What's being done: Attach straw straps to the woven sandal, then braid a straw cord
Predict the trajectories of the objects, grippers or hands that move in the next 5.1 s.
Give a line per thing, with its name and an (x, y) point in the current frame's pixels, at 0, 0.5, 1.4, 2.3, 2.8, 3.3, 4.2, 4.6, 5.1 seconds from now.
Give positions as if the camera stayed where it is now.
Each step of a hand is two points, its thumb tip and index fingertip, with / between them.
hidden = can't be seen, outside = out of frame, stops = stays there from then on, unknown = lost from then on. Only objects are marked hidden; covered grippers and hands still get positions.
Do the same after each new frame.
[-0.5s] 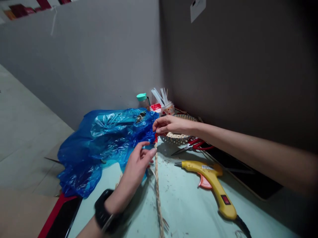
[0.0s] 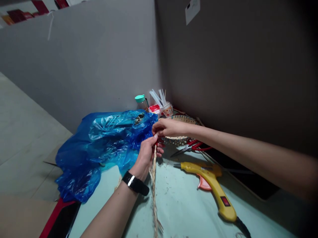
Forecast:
braided straw cord: (154, 182) (153, 182) (167, 191) (162, 200) (151, 210) (146, 236) (152, 232) stops
red tie string: hidden hidden (156, 145) (151, 158) (150, 156) (153, 161) (155, 162) (156, 159) (153, 155)
left hand: (158, 134)/(162, 140) (159, 138)/(160, 138) (158, 147)/(157, 147) (153, 160)/(150, 160) (156, 167)/(152, 166) (157, 166)/(154, 168) (158, 168)/(158, 172) (158, 165)/(157, 169) (158, 165)/(157, 170)
right hand: (159, 135)/(156, 137) (154, 137)/(157, 138) (167, 138)/(163, 144) (148, 161)/(150, 158) (152, 169)/(152, 162) (163, 163)/(164, 170) (168, 170)/(171, 179) (166, 157)/(169, 163) (168, 171)/(168, 177)

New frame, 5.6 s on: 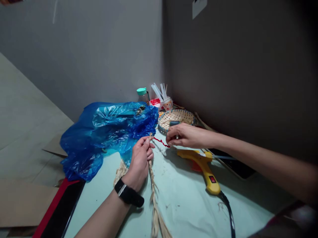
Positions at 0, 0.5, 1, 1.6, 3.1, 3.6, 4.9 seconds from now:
braided straw cord: (153, 188) (163, 184) (164, 177) (160, 172) (157, 182) (151, 178) (154, 163)
red tie string: (160, 141) (158, 140) (160, 134) (156, 141) (150, 143) (149, 142) (153, 147)
left hand: (153, 138)/(153, 139) (156, 133)/(157, 132) (162, 142)/(163, 140) (159, 146)/(157, 145) (158, 146)/(157, 144) (156, 144)/(158, 150) (160, 164)/(162, 167)
right hand: (169, 143)/(170, 146) (158, 135)/(160, 138) (156, 126)/(160, 130) (164, 145)/(164, 150) (164, 160)/(163, 161) (154, 145)/(161, 146) (172, 154)/(168, 152)

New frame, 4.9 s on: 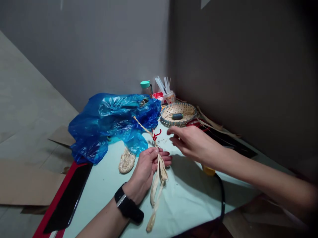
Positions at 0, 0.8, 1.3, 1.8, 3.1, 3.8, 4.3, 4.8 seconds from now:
left hand: (162, 150)/(164, 152) (166, 157)/(162, 150) (164, 151)/(163, 153) (166, 154)/(165, 155) (164, 151)/(163, 153) (165, 155)/(160, 156) (167, 159)/(161, 159) (164, 154)/(160, 160)
right hand: (173, 140)/(170, 139) (167, 162)/(170, 168) (169, 162)/(173, 167) (170, 155)/(174, 164) (168, 162)/(171, 170) (160, 161)/(162, 161) (164, 155)/(167, 161) (164, 154)/(173, 161)

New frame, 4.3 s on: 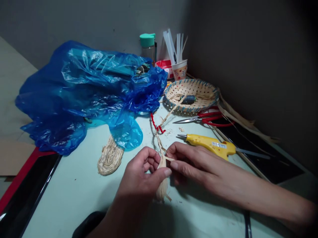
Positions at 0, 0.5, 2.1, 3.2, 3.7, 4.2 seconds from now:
braided straw cord: (160, 143) (163, 143) (164, 147) (168, 160) (164, 158) (160, 156)
loose straw strip: (246, 126) (246, 126) (246, 126) (246, 126) (235, 107) (304, 122)
left hand: (172, 168)/(161, 164) (169, 162)/(160, 166) unknown
right hand: (168, 162)/(171, 169) (168, 158)/(181, 173) (167, 165)/(170, 183) (193, 161)/(191, 168) (248, 112)/(241, 117) (307, 104)/(256, 125)

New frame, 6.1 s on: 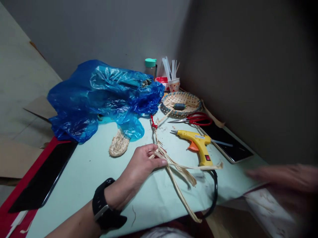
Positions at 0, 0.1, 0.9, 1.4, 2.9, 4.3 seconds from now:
loose straw strip: (189, 167) (185, 165) (157, 170) (151, 160) hidden hidden
left hand: (170, 162)/(168, 156) (170, 161)/(168, 153) (164, 149)/(165, 156) (159, 145)/(165, 152) (158, 145)/(154, 157) (153, 154)/(152, 164)

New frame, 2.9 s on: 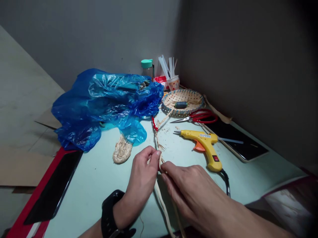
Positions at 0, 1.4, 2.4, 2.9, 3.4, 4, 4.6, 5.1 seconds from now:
left hand: (161, 149)/(157, 162) (156, 159)/(157, 169) (162, 157)/(161, 161) (164, 154)/(164, 153) (164, 157)/(164, 166) (164, 163)/(163, 159) (165, 178)/(170, 181) (166, 159)/(162, 158)
right hand: (165, 179)/(163, 182) (157, 154)/(168, 173) (162, 151)/(167, 166) (163, 157)/(159, 157) (172, 178)/(164, 175) (158, 155)/(161, 165) (162, 158)/(161, 174) (164, 162)/(170, 177)

